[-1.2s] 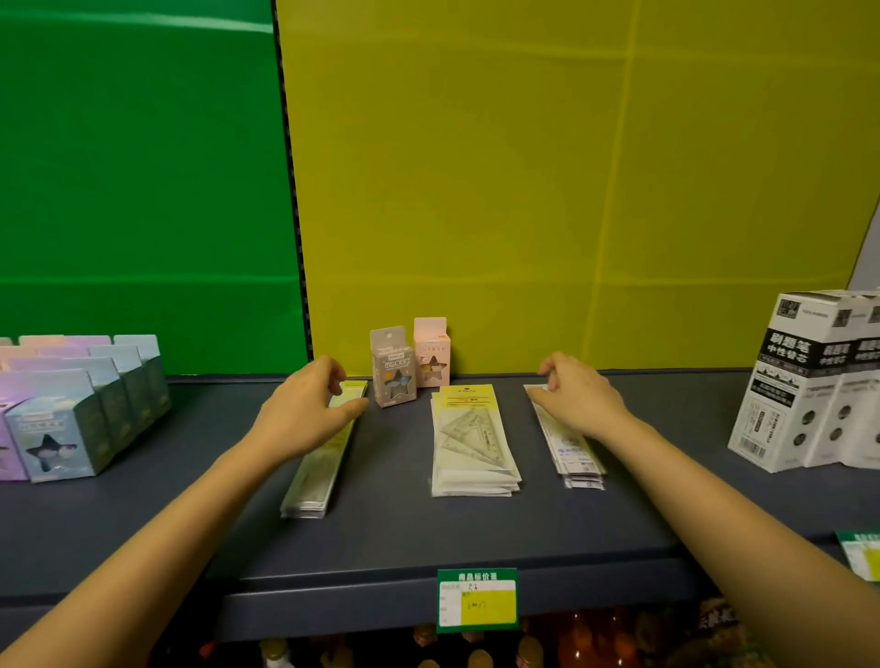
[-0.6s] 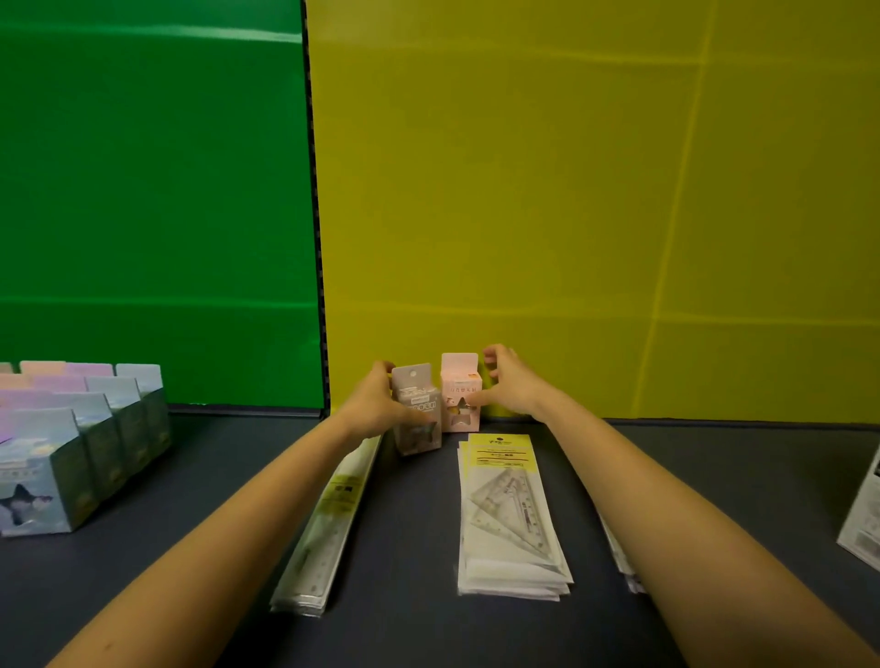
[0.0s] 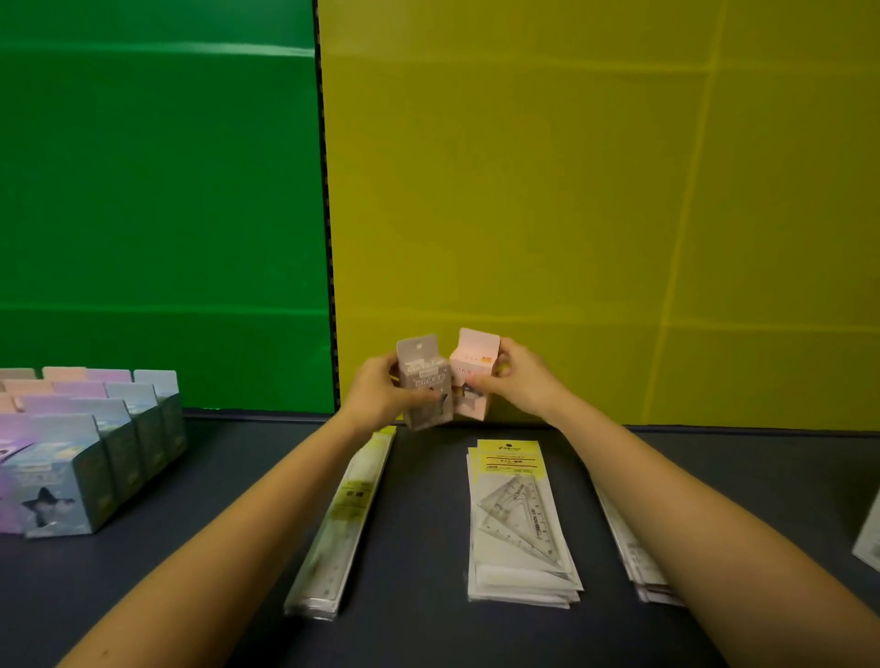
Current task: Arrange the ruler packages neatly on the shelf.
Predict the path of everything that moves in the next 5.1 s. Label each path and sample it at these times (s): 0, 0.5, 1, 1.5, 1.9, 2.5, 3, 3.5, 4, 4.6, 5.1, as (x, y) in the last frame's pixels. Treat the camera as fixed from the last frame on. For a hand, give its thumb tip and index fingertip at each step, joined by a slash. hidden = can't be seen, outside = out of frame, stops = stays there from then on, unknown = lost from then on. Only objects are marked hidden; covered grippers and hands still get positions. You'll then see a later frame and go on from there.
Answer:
brown box with star window: (426, 384) (313, 411) outside outside outside outside outside outside stops
pink box with star window: (473, 376) (406, 415) (46, 538) outside outside outside outside outside stops
left hand: (438, 396)/(424, 363) (317, 410)/(305, 378) outside outside outside outside outside outside outside outside outside
right hand: (466, 380)/(478, 347) (404, 402)/(418, 368) (47, 518)/(89, 466) outside outside outside outside (117, 389)/(175, 400) (113, 397)/(69, 420) (154, 377)/(150, 401) (153, 392)/(102, 421)

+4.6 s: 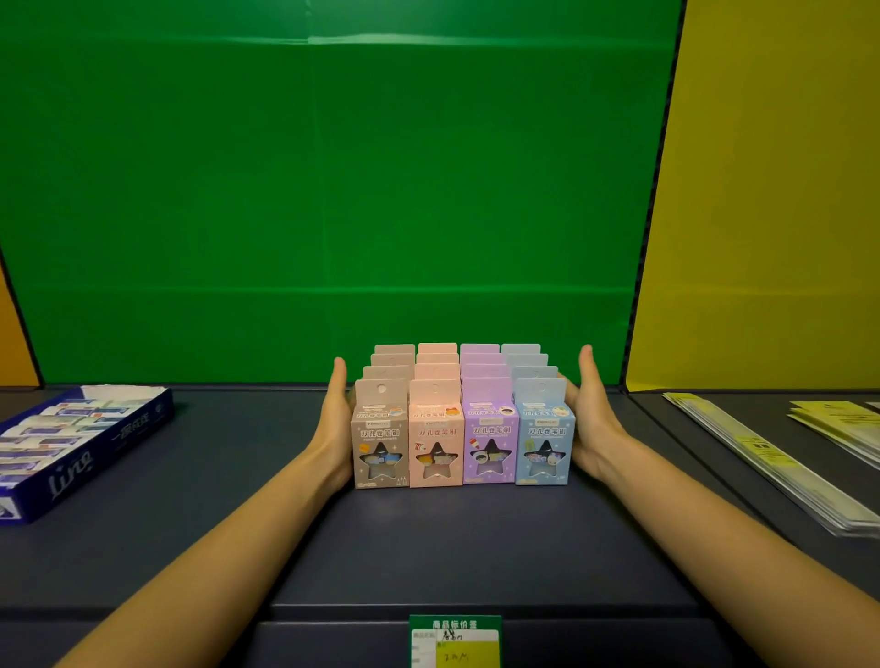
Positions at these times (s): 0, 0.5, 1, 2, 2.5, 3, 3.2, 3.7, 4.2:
left hand: (346, 358)/(400, 385) (359, 367)/(405, 385) (334, 325)/(338, 321) outside outside outside outside outside outside
right hand: (581, 346)/(527, 371) (561, 361)/(516, 388) (618, 385)/(602, 375) unknown

